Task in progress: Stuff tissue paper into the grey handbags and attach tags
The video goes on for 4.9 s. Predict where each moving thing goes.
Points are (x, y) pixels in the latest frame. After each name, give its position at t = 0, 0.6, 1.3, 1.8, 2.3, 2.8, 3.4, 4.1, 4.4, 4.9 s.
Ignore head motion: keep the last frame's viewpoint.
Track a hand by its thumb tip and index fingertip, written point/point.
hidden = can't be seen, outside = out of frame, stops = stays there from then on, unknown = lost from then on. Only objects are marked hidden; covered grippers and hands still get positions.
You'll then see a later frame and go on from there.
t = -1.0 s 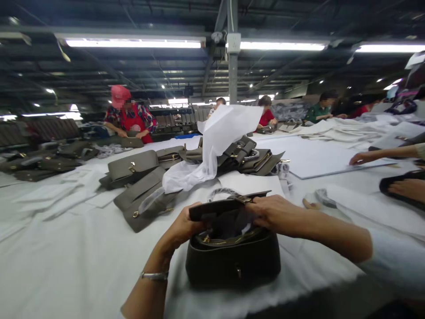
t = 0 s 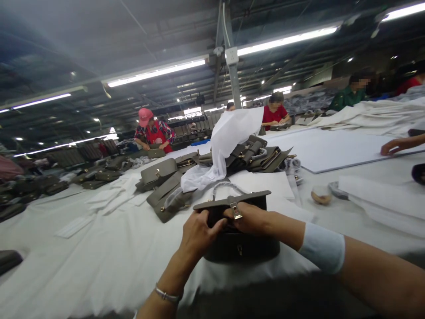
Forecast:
grey handbag with gold clasp: (240, 235) (238, 233) (239, 233) (239, 231) (240, 213) (235, 217) stops
large white tissue paper: (222, 146) (222, 146) (222, 146) (222, 146) (222, 146) (221, 148) (211, 147) (208, 142) (192, 129) (183, 140)
left hand: (220, 218)/(211, 216) (231, 222)/(230, 226) (221, 221)/(226, 222) (220, 209)/(225, 210) (191, 195)/(192, 194) (195, 180)/(194, 183) (175, 151)/(175, 157) (175, 133)/(175, 138) (156, 111)/(158, 117) (128, 113)/(127, 122)
right hand: (234, 220)/(230, 222) (249, 214)/(246, 209) (250, 219)/(238, 223) (244, 206)/(248, 212) (247, 190)/(245, 188) (256, 193)/(253, 191) (233, 187)/(228, 186) unknown

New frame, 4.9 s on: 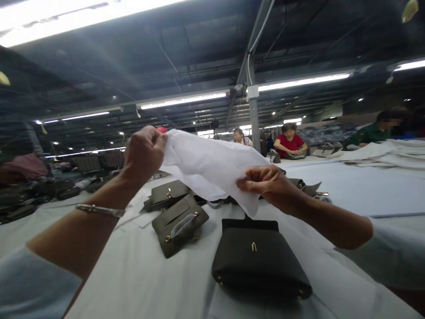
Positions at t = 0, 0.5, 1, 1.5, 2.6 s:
large white tissue paper: (209, 164) (221, 224) (232, 246) (225, 249) (234, 245)
left hand: (166, 135)/(162, 143) outside (215, 314)/(212, 304) outside/(207, 314) outside
right hand: (237, 184)/(243, 188) (242, 279)/(262, 274) outside outside outside/(226, 314)

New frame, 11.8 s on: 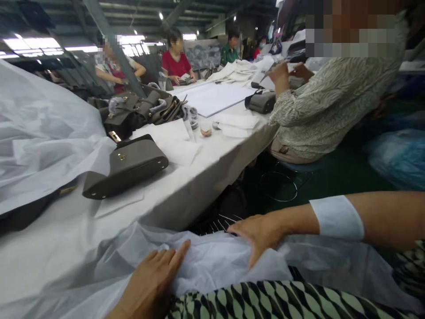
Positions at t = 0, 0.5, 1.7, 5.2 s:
grey handbag with gold clasp: (126, 167) (126, 167) (126, 167) (135, 166)
white tissue paper sheet: (206, 261) (187, 239) (192, 207) (46, 179)
left hand: (164, 280)/(187, 245) (146, 301)/(161, 244) (166, 230)/(170, 220) (51, 216)/(64, 209)
right hand: (255, 271)/(229, 240) (218, 203)/(214, 206) (229, 182)/(223, 185) (130, 163)/(130, 153)

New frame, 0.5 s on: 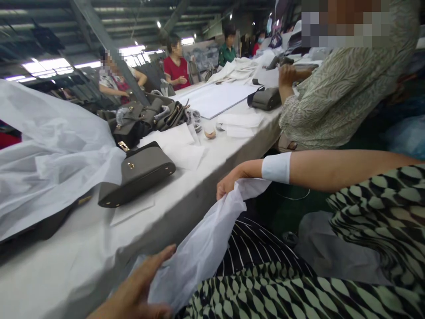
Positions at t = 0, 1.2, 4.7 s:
white tissue paper sheet: (199, 244) (202, 211) (65, 191)
left hand: (164, 306)/(174, 249) (178, 235)/(181, 224) (72, 225)/(82, 218)
right hand: (228, 206)/(223, 209) (238, 184)/(231, 187) (139, 170)/(138, 160)

